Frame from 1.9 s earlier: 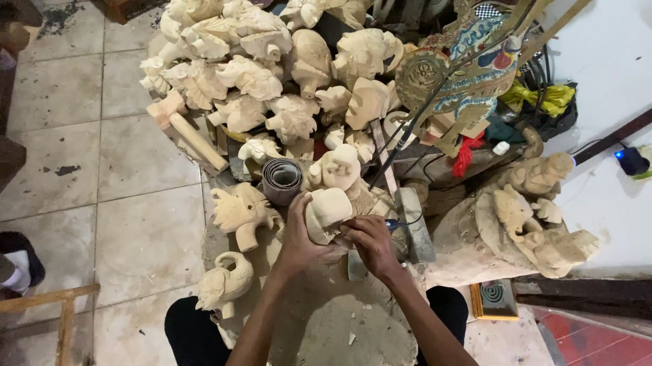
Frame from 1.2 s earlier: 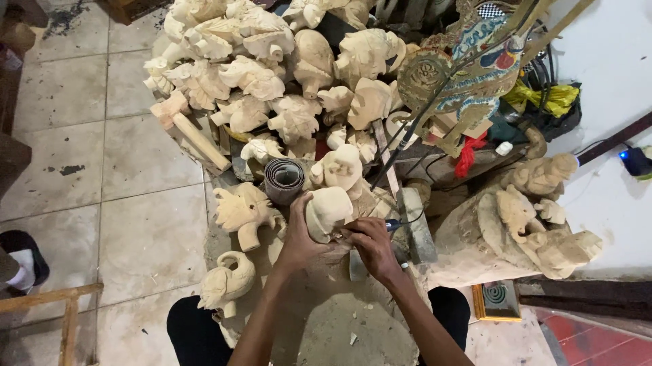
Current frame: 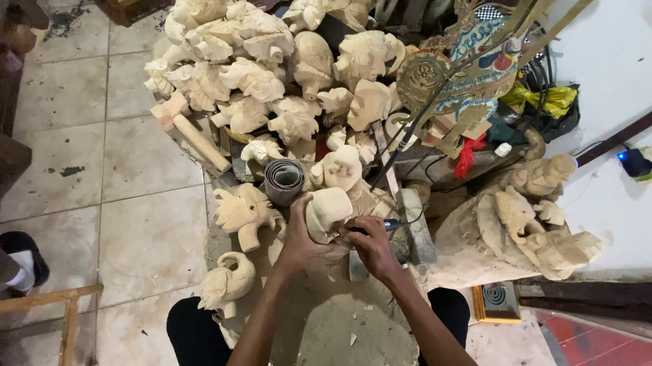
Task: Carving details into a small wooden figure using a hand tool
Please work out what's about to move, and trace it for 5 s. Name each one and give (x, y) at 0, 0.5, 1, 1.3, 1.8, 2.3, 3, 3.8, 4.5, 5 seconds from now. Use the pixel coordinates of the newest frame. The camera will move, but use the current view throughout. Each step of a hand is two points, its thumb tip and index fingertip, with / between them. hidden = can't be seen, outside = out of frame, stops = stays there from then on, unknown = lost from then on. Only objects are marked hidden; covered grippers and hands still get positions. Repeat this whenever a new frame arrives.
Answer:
blue and black corded rotary carving tool: (371, 228) (372, 230) (373, 230) (372, 235) (370, 237) stops
left hand: (344, 251)/(311, 195) (339, 247)/(311, 194) (340, 247)/(311, 193) (335, 245)/(312, 192) (336, 246)/(310, 193) (336, 245)/(310, 191) (332, 245)/(311, 192) (340, 243)/(311, 192) stops

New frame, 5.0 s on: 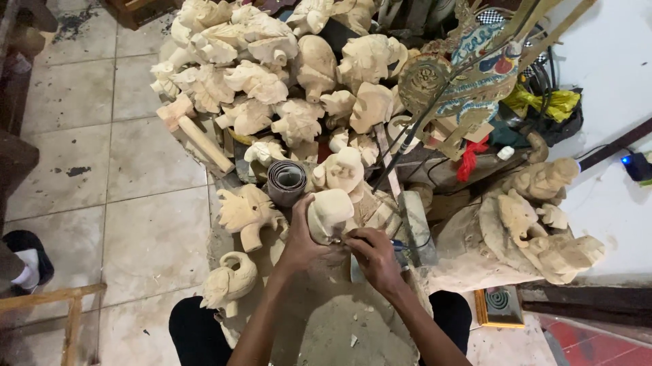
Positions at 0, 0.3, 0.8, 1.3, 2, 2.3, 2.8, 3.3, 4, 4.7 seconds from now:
blue and black corded rotary carving tool: (373, 242) (372, 242) (391, 239) (378, 249) (379, 244) (378, 245) (380, 245) (378, 248) stops
left hand: (342, 248)/(314, 193) (336, 248)/(312, 194) (338, 251)/(312, 192) (349, 251)/(311, 192) (354, 241)/(312, 201) stops
right hand: (348, 241)/(346, 240) (349, 239)/(346, 235) (373, 232)/(373, 224) (355, 240)/(354, 232) (352, 238)/(350, 234) (354, 237)/(353, 233) stops

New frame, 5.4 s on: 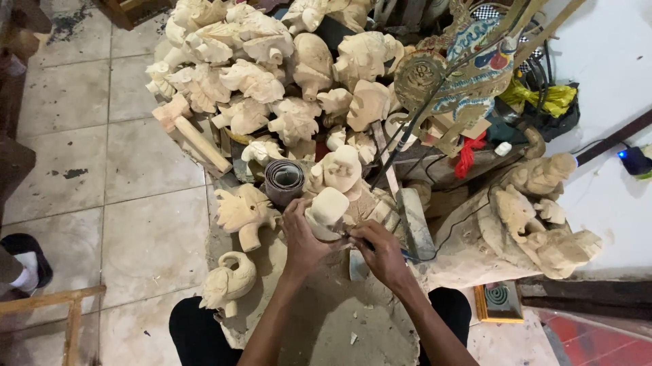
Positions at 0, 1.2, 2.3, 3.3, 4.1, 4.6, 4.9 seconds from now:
blue and black corded rotary carving tool: (378, 246) (379, 241) (385, 235) (384, 232) (386, 237) stops

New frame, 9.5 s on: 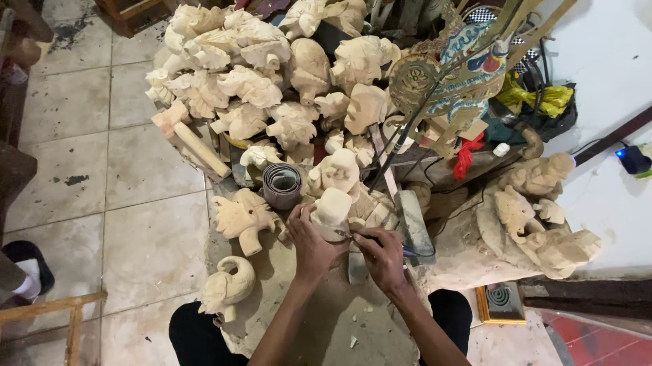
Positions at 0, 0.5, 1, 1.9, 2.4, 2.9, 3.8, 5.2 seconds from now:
left hand: (352, 239)/(316, 207) (354, 231)/(314, 209) (354, 228)/(315, 210) (321, 219)/(313, 205) (325, 221)/(313, 207) (352, 229)/(313, 209) (341, 223)/(315, 207) (355, 226)/(311, 208)

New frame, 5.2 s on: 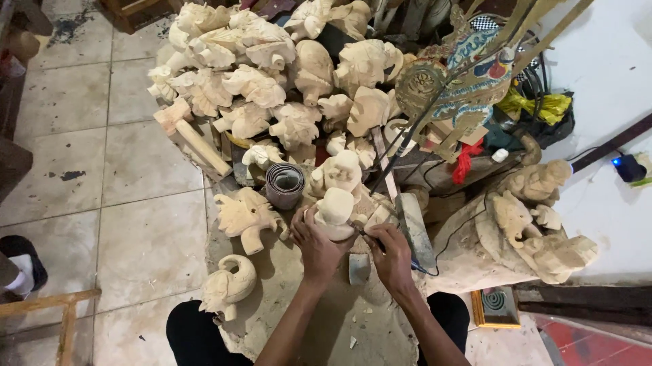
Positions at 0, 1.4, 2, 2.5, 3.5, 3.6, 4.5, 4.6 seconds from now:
left hand: (358, 227)/(314, 207) (357, 230)/(316, 207) (355, 231)/(316, 208) (352, 230)/(318, 208) (353, 241)/(320, 209) (354, 240)/(320, 210) (339, 234)/(319, 219) (339, 233)/(319, 221)
right hand: (365, 232)/(366, 231) (364, 233)/(364, 231) (364, 231)/(365, 227) (364, 235)/(364, 231) (359, 237)/(357, 235) (358, 237)/(357, 234) (355, 239)/(355, 239) (350, 242)/(350, 243)

